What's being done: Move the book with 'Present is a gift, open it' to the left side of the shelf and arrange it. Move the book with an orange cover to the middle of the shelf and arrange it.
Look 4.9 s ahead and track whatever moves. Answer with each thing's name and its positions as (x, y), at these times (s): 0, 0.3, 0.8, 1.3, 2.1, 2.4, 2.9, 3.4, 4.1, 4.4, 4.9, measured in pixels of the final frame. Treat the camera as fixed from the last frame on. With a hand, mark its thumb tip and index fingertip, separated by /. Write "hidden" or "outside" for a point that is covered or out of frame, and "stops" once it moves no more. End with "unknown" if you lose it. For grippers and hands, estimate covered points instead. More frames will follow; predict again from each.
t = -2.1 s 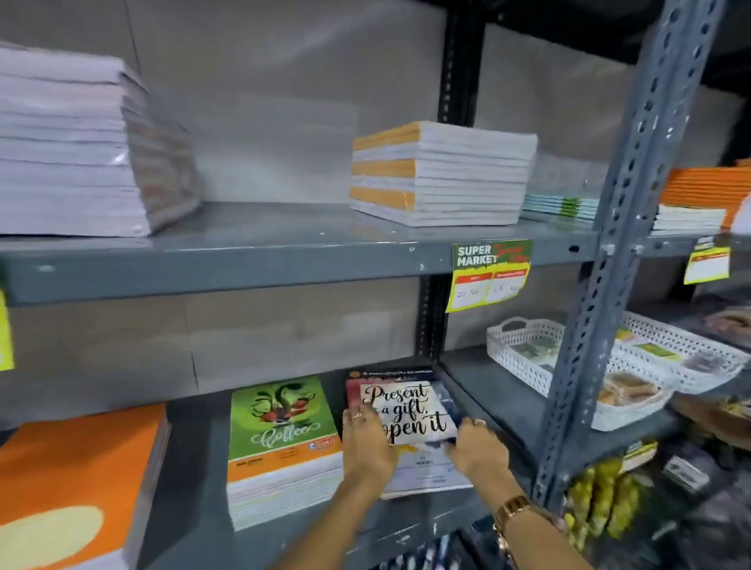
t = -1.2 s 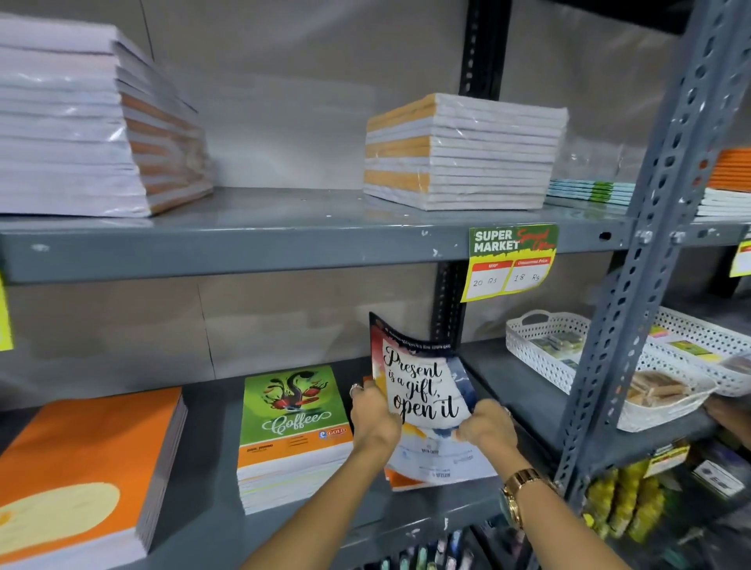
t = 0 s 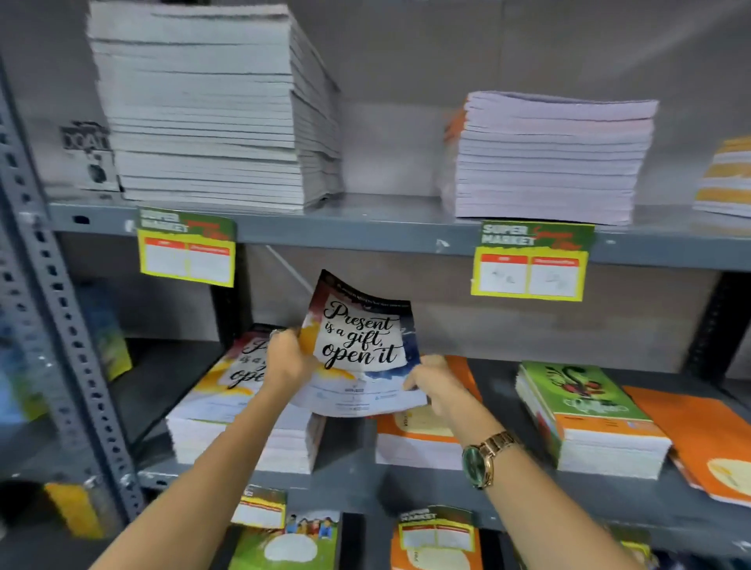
'Present is a gift, open it' book: (358, 349) (300, 365) (283, 381) (282, 378) (271, 364) stops
orange notebook: (702, 437) (702, 437) (702, 437) (702, 437) (702, 437) (702, 437) (740, 445) (739, 446) (720, 409) (613, 381) (458, 370)
left hand: (313, 362)/(311, 354) (247, 363)/(240, 359) (213, 380)/(215, 364) (252, 385)/(249, 358) (495, 371)/(507, 351) (610, 386)/(612, 367) (713, 441)/(693, 427) (712, 467)/(703, 465) (683, 419)/(679, 414) (573, 394)/(578, 391) (415, 393)/(424, 391)
right hand: (407, 389)/(411, 374) (333, 399)/(339, 380) (296, 406)/(313, 394) (316, 393)/(333, 384) (606, 407)/(610, 382) (737, 434)/(739, 410) outside outside outside (663, 414)/(677, 412) (491, 395)/(508, 396)

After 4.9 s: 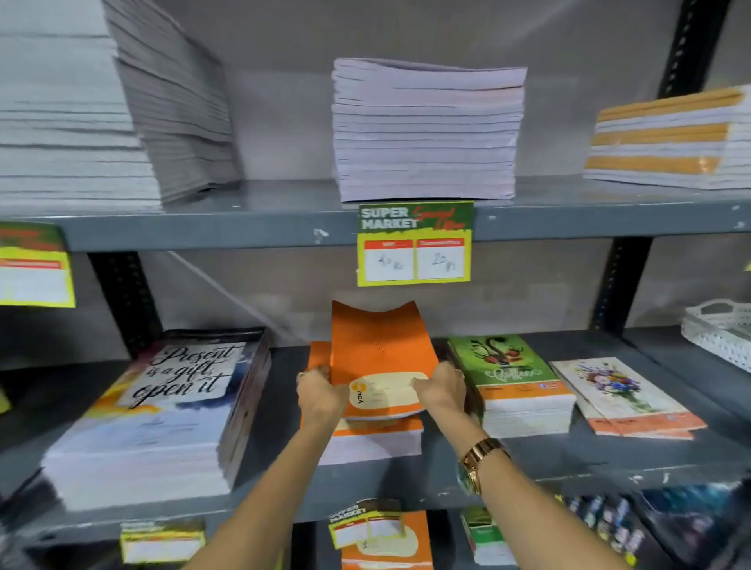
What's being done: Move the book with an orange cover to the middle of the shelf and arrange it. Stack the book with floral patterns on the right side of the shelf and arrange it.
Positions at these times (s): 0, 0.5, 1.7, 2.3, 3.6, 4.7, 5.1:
orange notebook: (380, 358) (360, 381) stops
floral cover notebook: (622, 393) (622, 393) (638, 388) (632, 387) (517, 360) (525, 366) (525, 366)
floral cover notebook: (610, 425) (610, 425) (610, 425) (610, 425) (610, 425) (622, 394) (620, 395)
left hand: (336, 389)/(346, 386) (320, 407)/(312, 397) (573, 425)/(583, 395) (626, 478)/(592, 428) (537, 480)/(523, 444) (603, 485)/(582, 439) (621, 487)/(594, 437)
right hand: (415, 379)/(433, 377) (387, 399)/(414, 399) (641, 405)/(665, 400) (659, 422)/(694, 417) (560, 369)/(560, 381) (641, 411)/(674, 415) (639, 419)/(679, 420)

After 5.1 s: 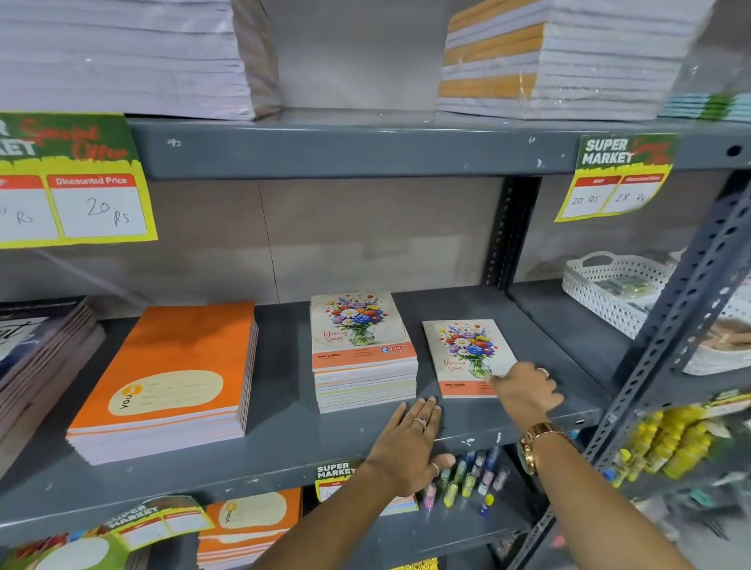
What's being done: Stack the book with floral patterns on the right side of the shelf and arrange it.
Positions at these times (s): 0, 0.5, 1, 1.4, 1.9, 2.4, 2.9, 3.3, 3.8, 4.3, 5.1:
floral cover notebook: (472, 356) (475, 345) (453, 290) (360, 309) (352, 325) (355, 325) stops
left hand: (450, 452)/(438, 401) (441, 450)/(437, 404) (408, 440)/(410, 416) (348, 418)/(350, 410) (322, 397)/(325, 373) (331, 384)/(297, 352) (336, 402)/(322, 357) (337, 406)/(327, 361) (350, 401)/(329, 355) (332, 365)/(310, 328) (335, 364)/(333, 333)
right hand: (490, 378)/(528, 376) (494, 364)/(530, 358) (509, 290)/(516, 285) (415, 310)/(411, 314) (397, 328)/(404, 334) (430, 363)/(415, 348) (417, 371)/(398, 345) (416, 370)/(400, 347) (412, 370)/(397, 347) (407, 360)/(400, 330) (398, 373)/(392, 347)

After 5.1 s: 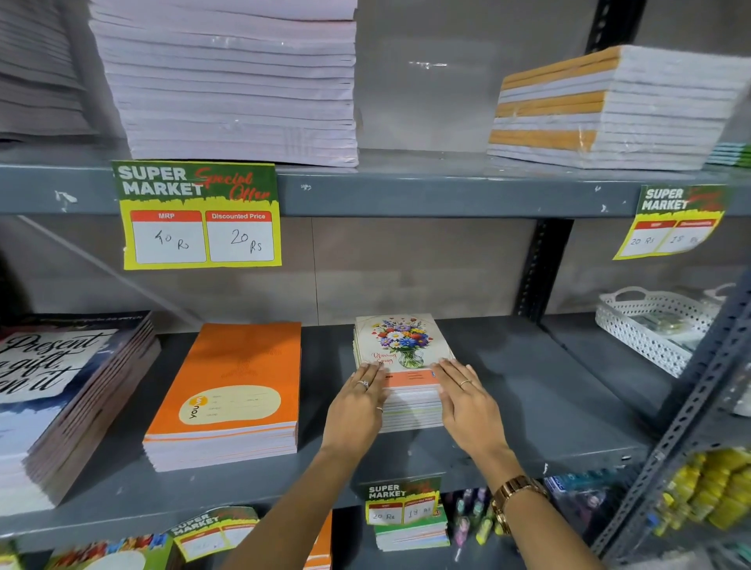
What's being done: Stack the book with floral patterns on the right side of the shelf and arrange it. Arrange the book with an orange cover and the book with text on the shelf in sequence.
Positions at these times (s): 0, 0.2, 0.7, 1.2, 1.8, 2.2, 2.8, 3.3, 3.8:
left hand: (385, 386)/(382, 356) (385, 387)/(382, 355) (331, 413)/(321, 358) (218, 441)/(216, 389) (206, 430)/(209, 390) (166, 443)/(141, 376) outside outside outside
right hand: (443, 398)/(438, 372) (444, 397)/(439, 372) (374, 386)/(375, 350) (252, 426)/(264, 383) (252, 428)/(264, 387) (216, 430)/(240, 374) (19, 449)/(48, 386) outside/(22, 402) outside/(19, 407)

